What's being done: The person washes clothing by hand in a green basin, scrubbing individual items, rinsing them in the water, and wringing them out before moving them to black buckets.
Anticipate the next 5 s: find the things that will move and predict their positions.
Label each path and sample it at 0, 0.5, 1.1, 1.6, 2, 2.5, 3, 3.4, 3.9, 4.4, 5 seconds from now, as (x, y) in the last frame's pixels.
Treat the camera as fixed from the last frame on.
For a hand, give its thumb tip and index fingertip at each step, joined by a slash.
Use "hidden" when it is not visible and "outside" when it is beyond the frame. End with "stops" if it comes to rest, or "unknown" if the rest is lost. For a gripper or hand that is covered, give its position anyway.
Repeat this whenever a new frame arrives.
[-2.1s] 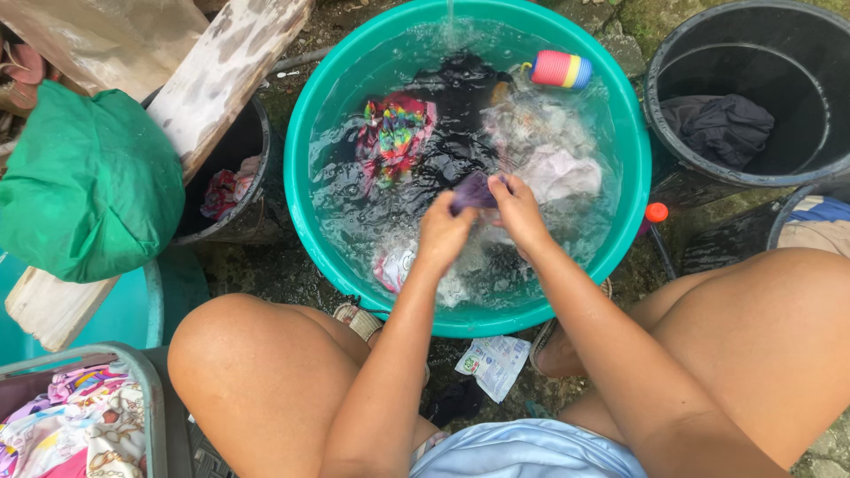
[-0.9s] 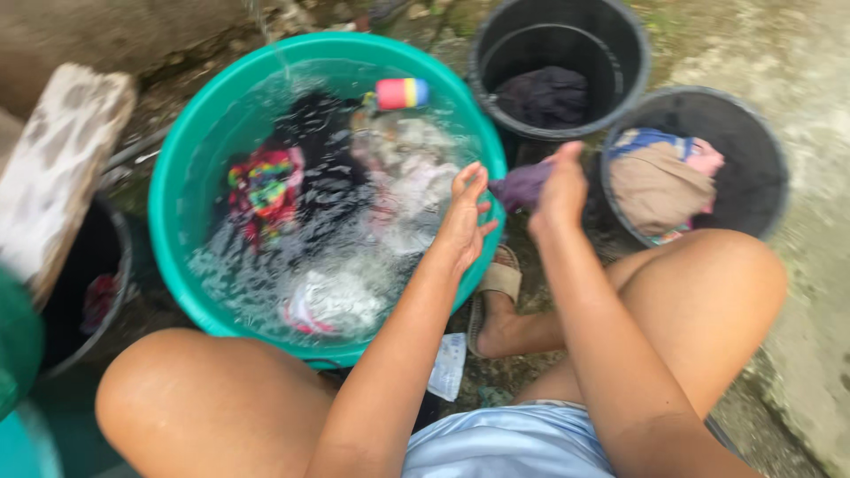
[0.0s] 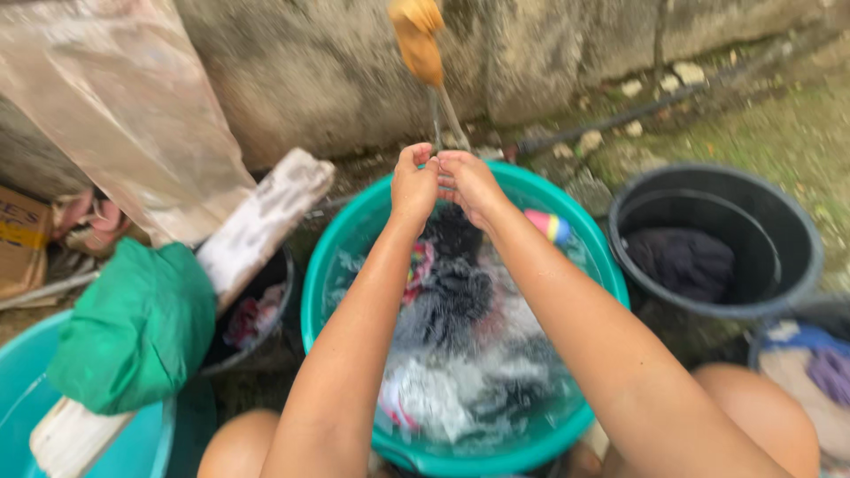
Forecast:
black garment: (454, 285) (454, 285) (454, 285) (442, 272) (445, 343) (431, 305) (442, 324) (448, 299) (420, 273) (449, 288) (432, 305)
left hand: (432, 161)/(426, 150) outside/(400, 4) (441, 19)/outside (421, 339)/(421, 311) (425, 334)/(421, 326) (387, 310)/(383, 297) (438, 379)/(433, 346) (445, 320)/(443, 299) (452, 309)/(426, 273) (432, 293)/(435, 268) (406, 263)/(406, 262)
right hand: (443, 161)/(437, 156) (460, 99)/(449, 107) (447, 130)/(431, 139) (461, 346)/(453, 323) (457, 322)/(454, 325) (484, 254)/(496, 256) (470, 340)/(482, 329) (437, 283)/(459, 283) (421, 257)/(413, 245) (458, 247)/(446, 254) (435, 261)/(428, 269)

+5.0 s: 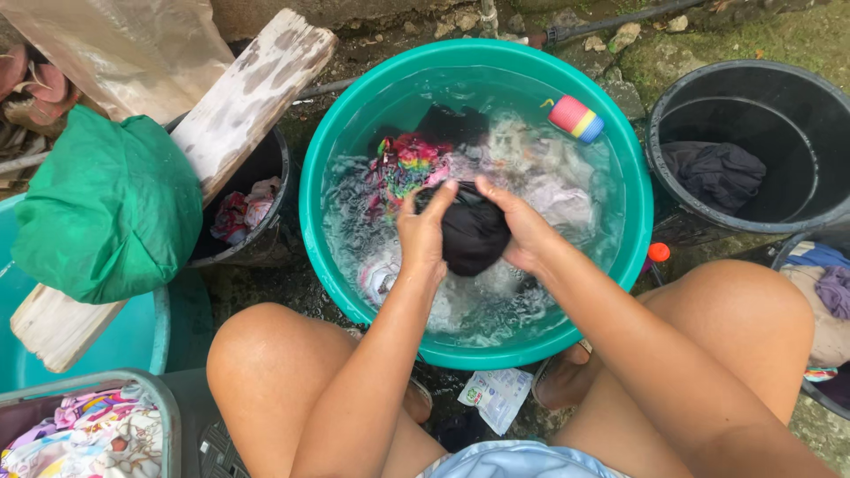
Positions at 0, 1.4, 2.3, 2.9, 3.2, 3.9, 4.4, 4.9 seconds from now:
black garment: (469, 228) (681, 147) stops
white garment with thin dark print: (451, 300) (451, 300) (437, 256) (466, 241) (449, 221) (486, 256) (484, 258) (498, 188)
left hand: (450, 181)/(446, 181) (491, 232)/(464, 206) (441, 221)/(448, 225) (461, 227)/(447, 211) (441, 213)/(421, 205) (456, 270)/(455, 248) (443, 259)/(459, 237) (517, 208)/(495, 194)
right hand: (481, 180)/(469, 189) (606, 172)/(607, 170) (433, 238)/(431, 233) (473, 250)/(489, 235) (476, 223)/(478, 222) (503, 274)/(496, 243) (517, 253)/(519, 244) (483, 252)/(495, 171)

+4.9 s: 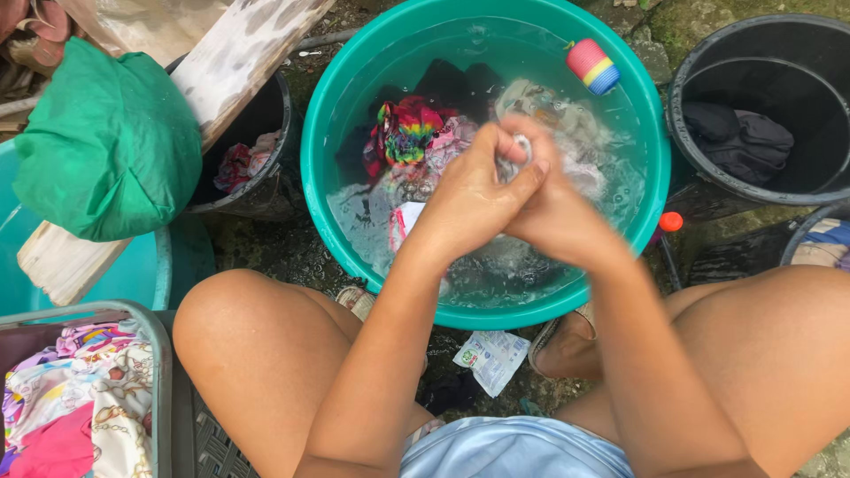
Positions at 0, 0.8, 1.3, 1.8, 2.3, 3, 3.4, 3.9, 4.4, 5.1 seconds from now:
white garment with thin dark print: (515, 153) (545, 152) (471, 187) (445, 219) (267, 150) (275, 157) stops
white underwear with pink trim: (406, 223) (406, 223) (406, 223) (406, 223) (406, 223) (429, 222) (458, 227) (441, 203) (462, 226) (464, 199)
left hand: (534, 177)/(511, 163) (484, 196)/(478, 173) (468, 170)/(441, 174) (421, 185)/(437, 190) (391, 185)/(374, 191) (431, 199)/(441, 201) (452, 201)/(434, 200) (396, 182)/(381, 197) (405, 210)/(401, 207) (442, 201)/(450, 193)
right hand: (494, 224)/(513, 139) (584, 126)/(589, 95) (484, 170)/(481, 184) (445, 173)/(437, 194) (304, 100)/(326, 95) (439, 197)/(441, 199) (486, 202)/(507, 219) (502, 190)/(521, 185) (529, 182)/(532, 169) (484, 183)/(468, 171)

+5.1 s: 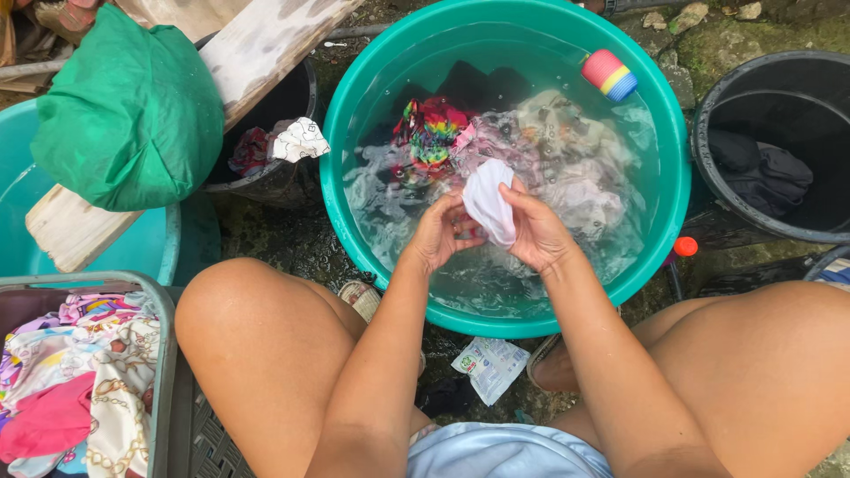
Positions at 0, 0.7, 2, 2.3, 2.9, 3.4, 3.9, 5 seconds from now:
white underwear with pink trim: (490, 200) (509, 207) (478, 217) (488, 213) (478, 214) (467, 253) (464, 240) (506, 199)
left hand: (460, 202)/(467, 195) (473, 207)/(479, 216) (446, 174)/(485, 175) (407, 174)/(412, 198) (417, 166)/(420, 201) (435, 246)/(412, 225) (437, 210)/(452, 218) (486, 189)/(494, 196)
right hand: (506, 187)/(491, 174) (540, 173)/(538, 165) (506, 196)/(493, 193) (574, 165)/(559, 179) (509, 200)/(515, 190) (509, 254)/(507, 242) (491, 223)/(500, 229) (500, 187)/(501, 183)

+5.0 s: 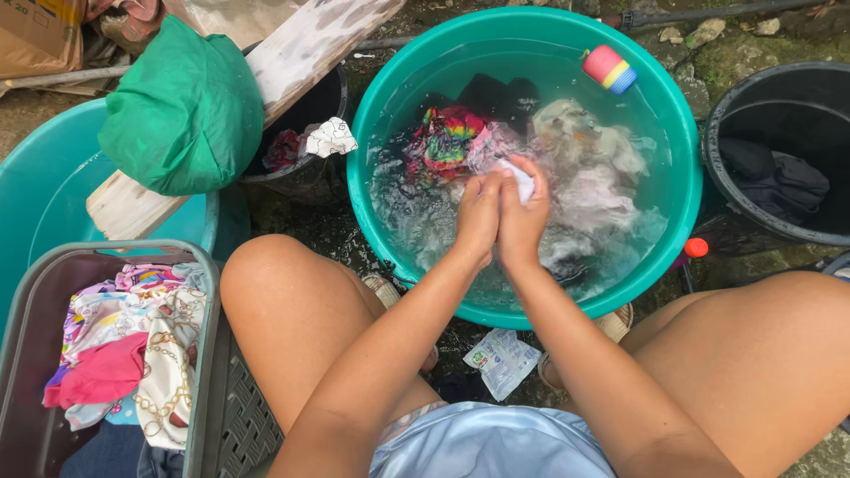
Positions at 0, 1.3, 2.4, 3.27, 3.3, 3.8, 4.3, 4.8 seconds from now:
white underwear with pink trim: (515, 181) (310, 125) stops
rainbow tie-dye garment: (446, 141) (446, 141) (530, 184) (506, 196) (505, 196) (512, 175) (449, 205) (500, 177)
left hand: (498, 175)/(506, 183) (340, 95)/(322, 83) (459, 175)/(460, 187) (475, 150)/(475, 153) (474, 149)/(475, 149) (353, 131)/(339, 97) (487, 254)/(470, 199) (530, 238)/(485, 173)
right hand: (511, 173)/(513, 170) (388, 126)/(386, 114) (609, 113)/(586, 112) (490, 196)/(482, 216) (483, 201)/(473, 220) (673, 113)/(655, 111) (513, 247)/(513, 233) (482, 116)/(490, 122)

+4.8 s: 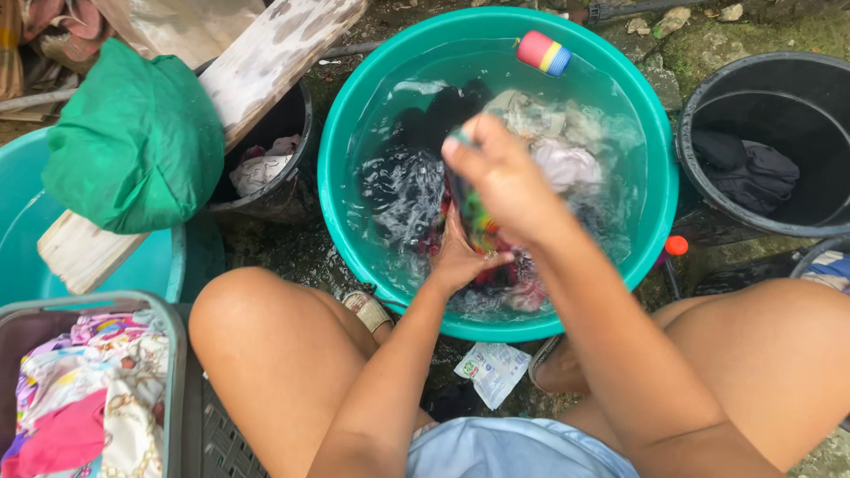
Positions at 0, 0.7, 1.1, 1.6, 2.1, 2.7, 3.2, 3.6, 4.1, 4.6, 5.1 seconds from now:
rainbow tie-dye garment: (474, 206) (469, 217) (461, 233) (475, 226) (476, 244) (473, 219) (435, 219) (333, 189) (522, 177) (783, 146) (760, 154)
small mustard-yellow cloth: hidden hidden hidden (485, 187) (475, 223) (481, 237) (475, 241) (509, 241) (535, 253) (512, 238) (524, 238)
left hand: (509, 258)/(460, 194) (418, 191)/(442, 180) (435, 192)/(439, 188) (455, 198)/(466, 199) (460, 211)/(478, 224) (406, 182)/(435, 177) (424, 206)/(398, 191) (358, 181)/(304, 180) (472, 170)/(486, 157) (578, 221)/(563, 198) (521, 222)/(516, 223)
right hand: (450, 148)/(459, 153) (499, 184)/(480, 190) (498, 190)/(465, 199) (503, 179)/(503, 196) (474, 207)/(472, 224) (566, 143)/(552, 155) (475, 219)/(474, 206) (528, 222)/(524, 210) (550, 195)/(547, 169) (711, 159)/(757, 188) (535, 212)/(519, 212)

